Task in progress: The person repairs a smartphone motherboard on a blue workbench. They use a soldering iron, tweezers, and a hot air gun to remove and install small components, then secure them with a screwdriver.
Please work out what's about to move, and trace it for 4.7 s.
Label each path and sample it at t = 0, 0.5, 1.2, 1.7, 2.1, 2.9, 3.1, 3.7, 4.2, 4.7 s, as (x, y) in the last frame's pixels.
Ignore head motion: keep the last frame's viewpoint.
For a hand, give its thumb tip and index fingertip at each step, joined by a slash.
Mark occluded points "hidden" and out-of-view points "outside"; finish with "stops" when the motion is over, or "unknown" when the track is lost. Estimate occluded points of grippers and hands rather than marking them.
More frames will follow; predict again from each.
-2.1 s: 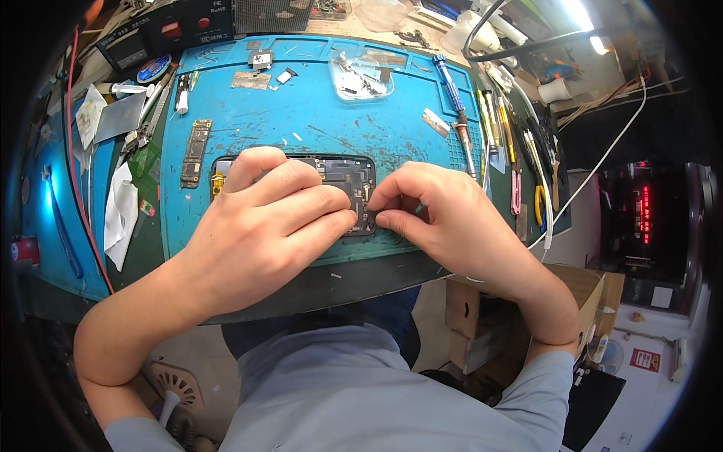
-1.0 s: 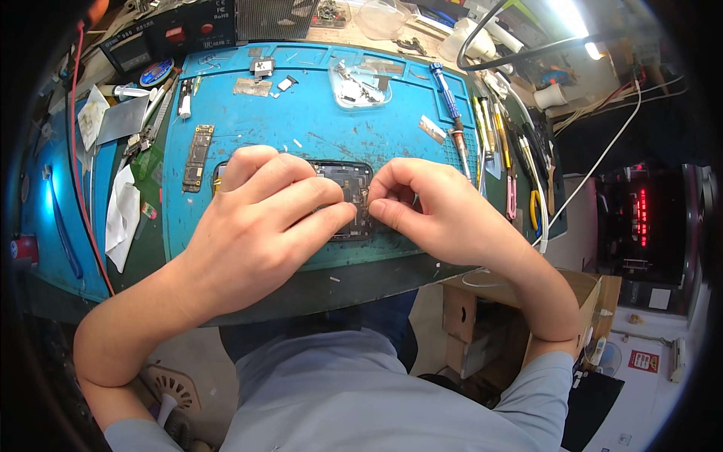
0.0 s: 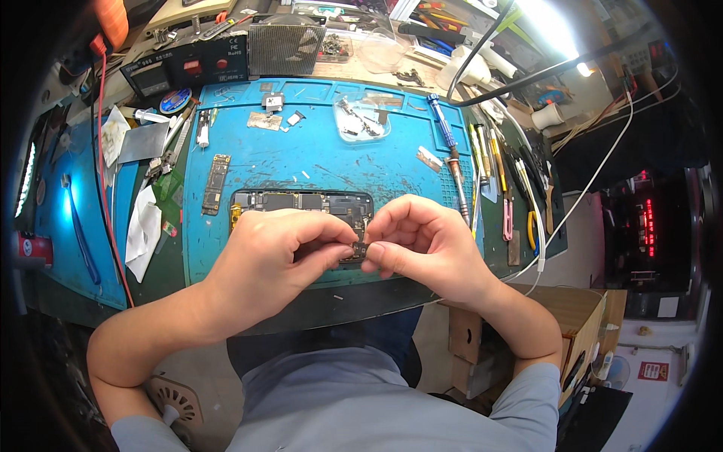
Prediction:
tiny black bracket: (364, 245) (376, 165) (334, 169) stops
black and silver phone speaker module: (272, 102) (272, 102) (272, 102) (272, 102) (272, 102) (272, 102) (272, 102) (269, 94) (276, 90) (343, 139)
left hand: (341, 252)/(346, 240) (278, 157)/(282, 137) (248, 96)/(257, 75) (264, 106)/(268, 72) (248, 84)/(254, 66) (259, 106)/(261, 76) (273, 116)/(275, 76) (265, 100)/(271, 63) (271, 96)/(270, 53) (321, 159)/(353, 89)
right hand: (374, 251)/(367, 234) (384, 171)/(371, 157) (396, 106)/(391, 93) (404, 117)/(402, 105) (398, 111)/(402, 106) (382, 105)/(388, 102) (388, 103)/(397, 100) (399, 101)/(408, 102) (399, 109)/(403, 107) (351, 140)/(335, 132)

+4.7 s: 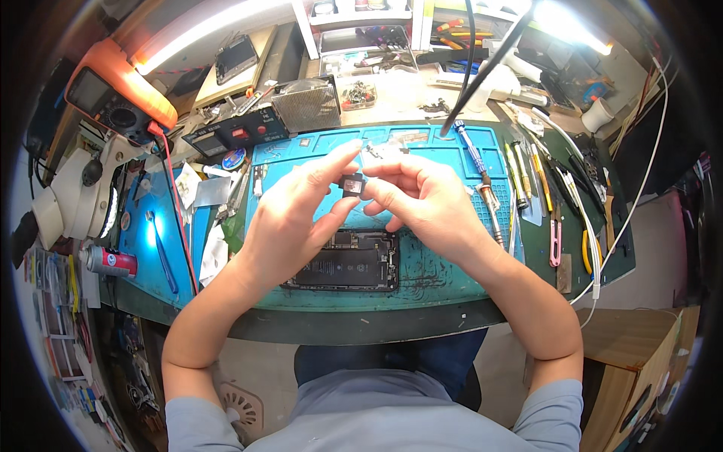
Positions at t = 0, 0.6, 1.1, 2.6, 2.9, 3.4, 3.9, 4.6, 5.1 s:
black and silver phone speaker module: (352, 185) (359, 195) (347, 203) (336, 208) (310, 200) (308, 200) (278, 183) (310, 208) (309, 211)
left hand: (347, 202)/(355, 140) (344, 197)/(354, 175) (327, 200)/(346, 187) (351, 226)/(353, 194) (342, 220)/(336, 188) (341, 219)/(333, 188) (314, 204)/(308, 174) (334, 237)/(330, 198) (333, 240)/(331, 200)
right hand: (370, 183)/(363, 175) (374, 187)/(359, 180) (363, 210)/(349, 187) (373, 185)/(349, 165) unknown

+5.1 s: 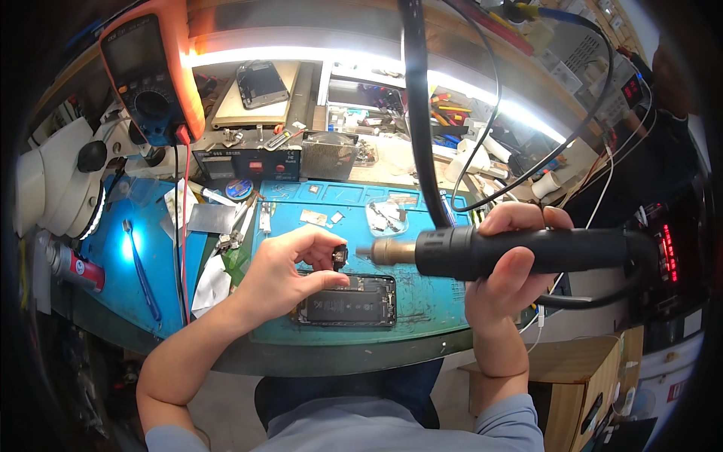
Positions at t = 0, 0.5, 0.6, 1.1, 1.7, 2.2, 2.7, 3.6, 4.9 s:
black and silver phone speaker module: (339, 257) (340, 254) (335, 253) (339, 252) (354, 257) (379, 269) (380, 278) (374, 288) (377, 290)
left hand: (339, 282)/(340, 247) (340, 278)/(341, 246) (336, 277)/(335, 246) (341, 278)/(337, 241) (344, 281)/(350, 247) (376, 293)/(379, 257) (364, 285)/(376, 259) (356, 295)/(369, 276) (359, 300)/(372, 277)

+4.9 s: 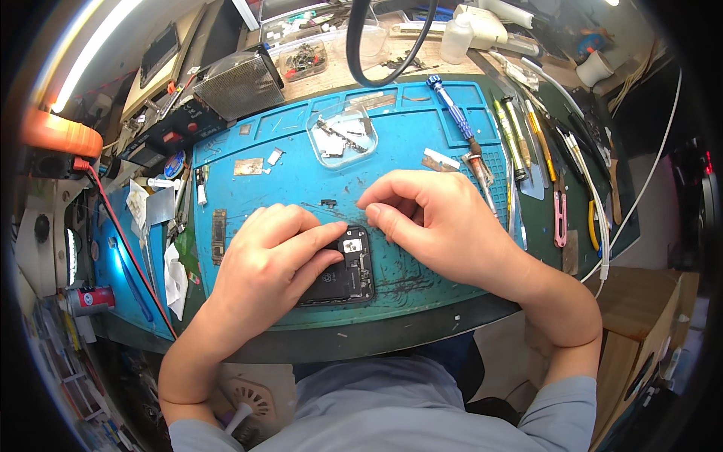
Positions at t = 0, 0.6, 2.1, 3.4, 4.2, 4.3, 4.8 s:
metal tweezers with yellow band: (511, 209) (511, 209) (511, 209) (511, 209) (511, 209) (511, 209) (520, 228)
left hand: (330, 261)/(339, 229) (332, 256)/(333, 233) (336, 252)/(320, 225) (335, 319)/(331, 242) (341, 309)/(342, 262) (334, 307)/(336, 261) (335, 303)/(344, 259)
right hand: (374, 212)/(367, 205) (409, 269)/(385, 248) (408, 279)/(364, 260) (406, 281)/(367, 261) (408, 278)/(372, 258) (411, 268)/(374, 253) (520, 211)/(517, 194)

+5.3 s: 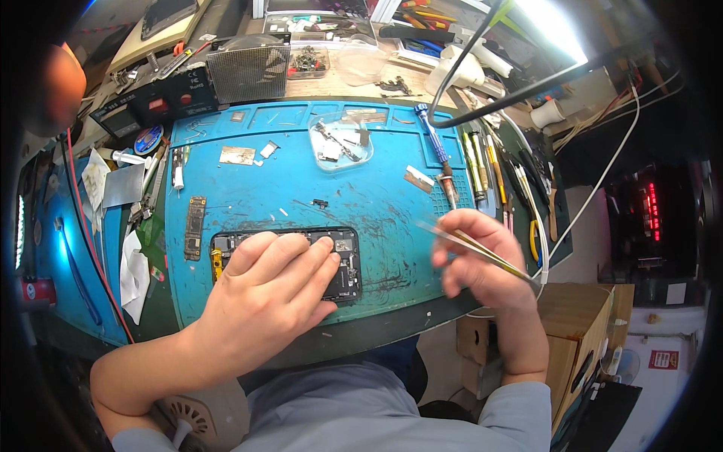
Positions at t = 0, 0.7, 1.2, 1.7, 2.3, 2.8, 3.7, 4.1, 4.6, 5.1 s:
metal tweezers with yellow band: (477, 250) (416, 266) (423, 262) (423, 267) (423, 264) (424, 264) (462, 256) (485, 236) hidden hidden
silver and copper precision screwdriver: (450, 193) (450, 193) (450, 193) (450, 193) (450, 193) (450, 193) (450, 193) (450, 193) (463, 211) (452, 210)
right hand: (455, 264)/(439, 233) (375, 280)/(367, 258) (376, 274)/(371, 253) (378, 273)/(374, 258) (377, 271)/(372, 254) (377, 271)/(372, 253) (423, 249)/(419, 236) (491, 219)/(493, 187) (461, 214)/(491, 150) (447, 214)/(476, 155)

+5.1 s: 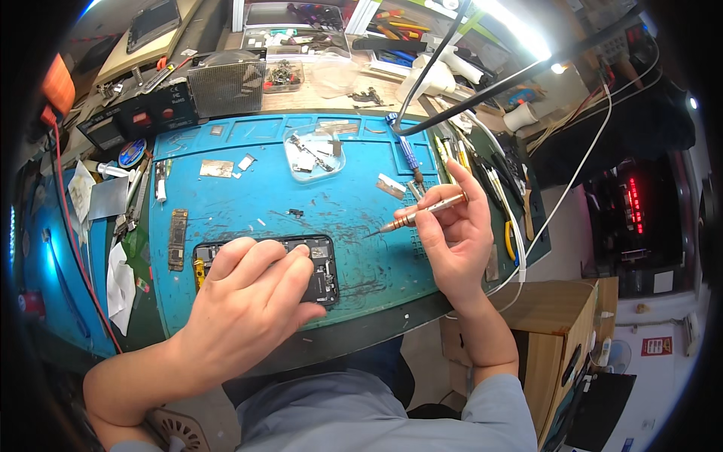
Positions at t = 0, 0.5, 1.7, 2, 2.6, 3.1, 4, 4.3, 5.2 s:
silver and copper precision screwdriver: (421, 214) (380, 247) (379, 272) (376, 275) (370, 256) (362, 250) (330, 255) (324, 258) (325, 259)
left hand: (299, 306)/(305, 262) (304, 287)/(310, 263) (302, 283)/(311, 251) (303, 284)/(309, 249) (307, 321)/(309, 260) (300, 320)/(304, 259) stops
right hand: (417, 218)/(444, 160) (367, 255)/(408, 171) (362, 278)/(400, 227) (357, 280)/(394, 230) (354, 264)/(366, 215) (349, 260)/(360, 200) (335, 264)/(306, 223) (332, 265)/(294, 218) (334, 263)/(296, 212)

